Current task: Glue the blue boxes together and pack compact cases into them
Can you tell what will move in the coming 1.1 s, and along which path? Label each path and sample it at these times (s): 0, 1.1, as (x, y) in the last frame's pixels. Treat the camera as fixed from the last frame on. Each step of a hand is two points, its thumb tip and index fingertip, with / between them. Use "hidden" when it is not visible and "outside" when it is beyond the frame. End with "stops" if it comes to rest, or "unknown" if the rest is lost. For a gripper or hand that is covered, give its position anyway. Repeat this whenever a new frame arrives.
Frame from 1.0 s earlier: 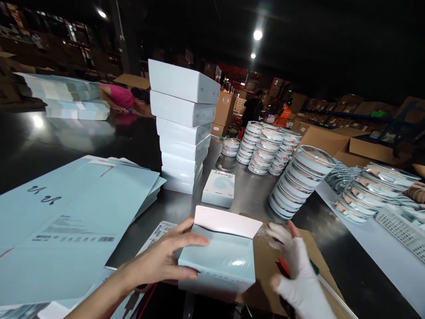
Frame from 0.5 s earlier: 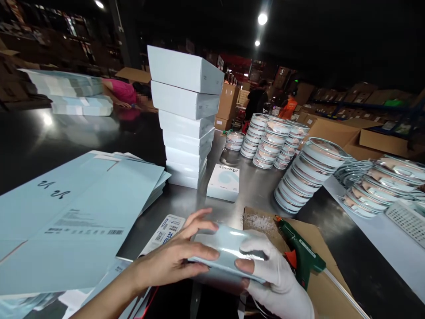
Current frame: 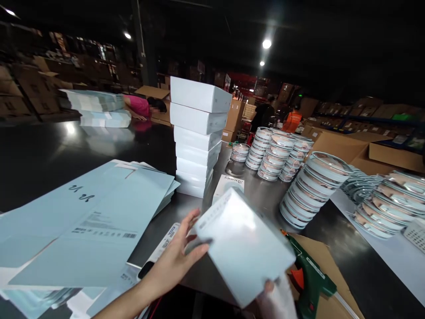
light blue box: (242, 246) (225, 177)
light blue box: (93, 217) (110, 210)
left hand: (201, 237)/(200, 217) (91, 189)/(65, 190)
right hand: (248, 277)/(259, 237) (229, 182)/(237, 171)

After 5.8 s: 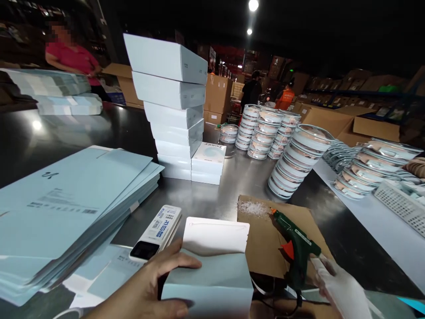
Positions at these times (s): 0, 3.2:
light blue box: (209, 275) (213, 246)
green hot glue gun: (297, 243) (314, 265)
bunch of oval compact cases: (310, 142) (277, 210)
left hand: (178, 309)/(190, 263) (193, 272)/(208, 223)
right hand: (300, 249)/(296, 242) (299, 167)/(289, 177)

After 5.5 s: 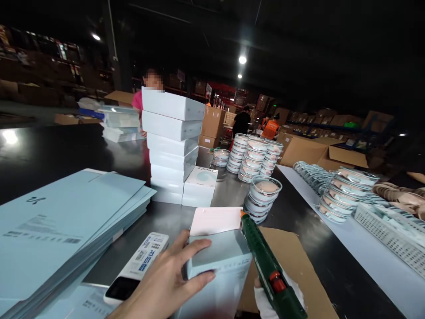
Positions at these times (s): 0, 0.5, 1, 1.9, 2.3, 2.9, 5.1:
light blue box: (216, 266) (208, 272) (204, 272) (226, 183) (199, 172) (202, 174) (202, 174)
light blue box: (53, 226) (53, 226) (53, 226) (53, 226) (49, 226) (166, 277) (193, 309)
green hot glue gun: hidden hidden (282, 261) (282, 261) (282, 261) (282, 261) (240, 303)
left hand: (209, 270)/(210, 244) (182, 290)/(195, 254) (178, 286)/(182, 241) (123, 215)/(126, 195) (45, 180)/(7, 200) unknown

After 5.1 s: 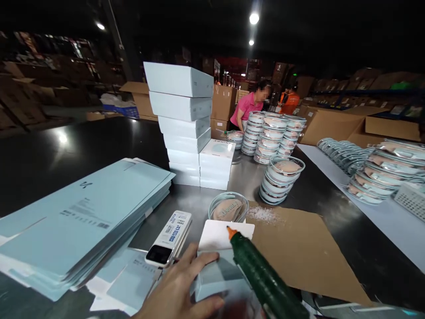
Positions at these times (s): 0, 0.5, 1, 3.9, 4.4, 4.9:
light blue box: (219, 275) (223, 279) (222, 287) (172, 239) (231, 250) (226, 243)
green hot glue gun: (262, 275) (282, 278) hidden (310, 251) stops
bunch of oval compact cases: (228, 209) (228, 209) (228, 209) (240, 204) (265, 214) (225, 227)
left hand: (211, 300)/(214, 257) (207, 297)/(210, 257) outside/(203, 271) (148, 242)/(166, 224) (217, 257)/(221, 212) (197, 256)/(209, 222)
right hand: (289, 275)/(282, 263) (284, 267)/(279, 261) unknown

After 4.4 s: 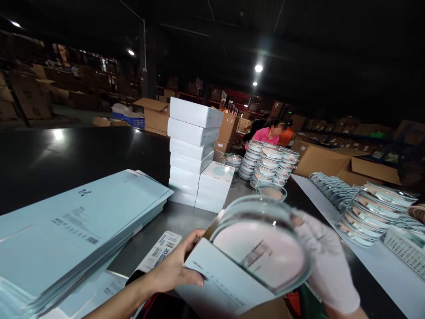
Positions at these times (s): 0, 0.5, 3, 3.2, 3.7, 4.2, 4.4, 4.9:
light blue box: (222, 284) (218, 274) (220, 276) (219, 272) (218, 269) (242, 248) (229, 164) (219, 168)
light blue box: (76, 222) (76, 222) (76, 222) (76, 222) (76, 222) (76, 222) (76, 222) (141, 250)
green hot glue gun: (307, 300) (307, 300) (289, 280) stops
bunch of oval compact cases: (260, 245) (219, 256) hidden hidden hidden hidden hidden hidden
left hand: (208, 291)/(214, 239) (186, 288)/(202, 249) (197, 294)/(213, 259) (199, 293)/(212, 259) (202, 284)/(207, 276) (195, 240)/(193, 214) (114, 185)/(98, 178) unknown
right hand: (291, 219)/(278, 220) (241, 286)/(239, 253) (298, 283)/(291, 302) (267, 292)/(283, 247) (239, 297)/(230, 279) (251, 272)/(254, 250) (231, 184)/(239, 167) (220, 211)/(225, 207)

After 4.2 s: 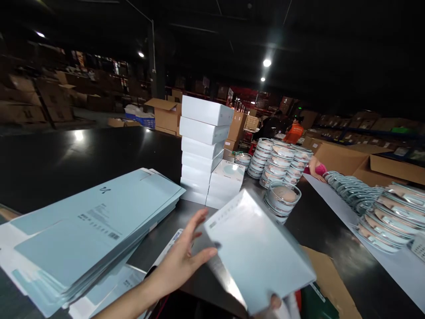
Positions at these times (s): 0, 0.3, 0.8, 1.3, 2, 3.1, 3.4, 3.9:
light blue box: (259, 252) (242, 164) (231, 168) stops
light blue box: (100, 220) (100, 220) (161, 250) (228, 283) (245, 267) outside (217, 316) outside
green hot glue gun: (317, 301) (317, 301) (317, 301) (317, 301) (317, 301) outside hidden hidden
left hand: (211, 241)/(207, 214) (133, 185)/(118, 177) unknown
right hand: (269, 277)/(270, 253) (244, 184)/(251, 167) (238, 213)/(243, 209) (253, 293)/(244, 280) (273, 253)/(288, 229) outside/(288, 313) unknown

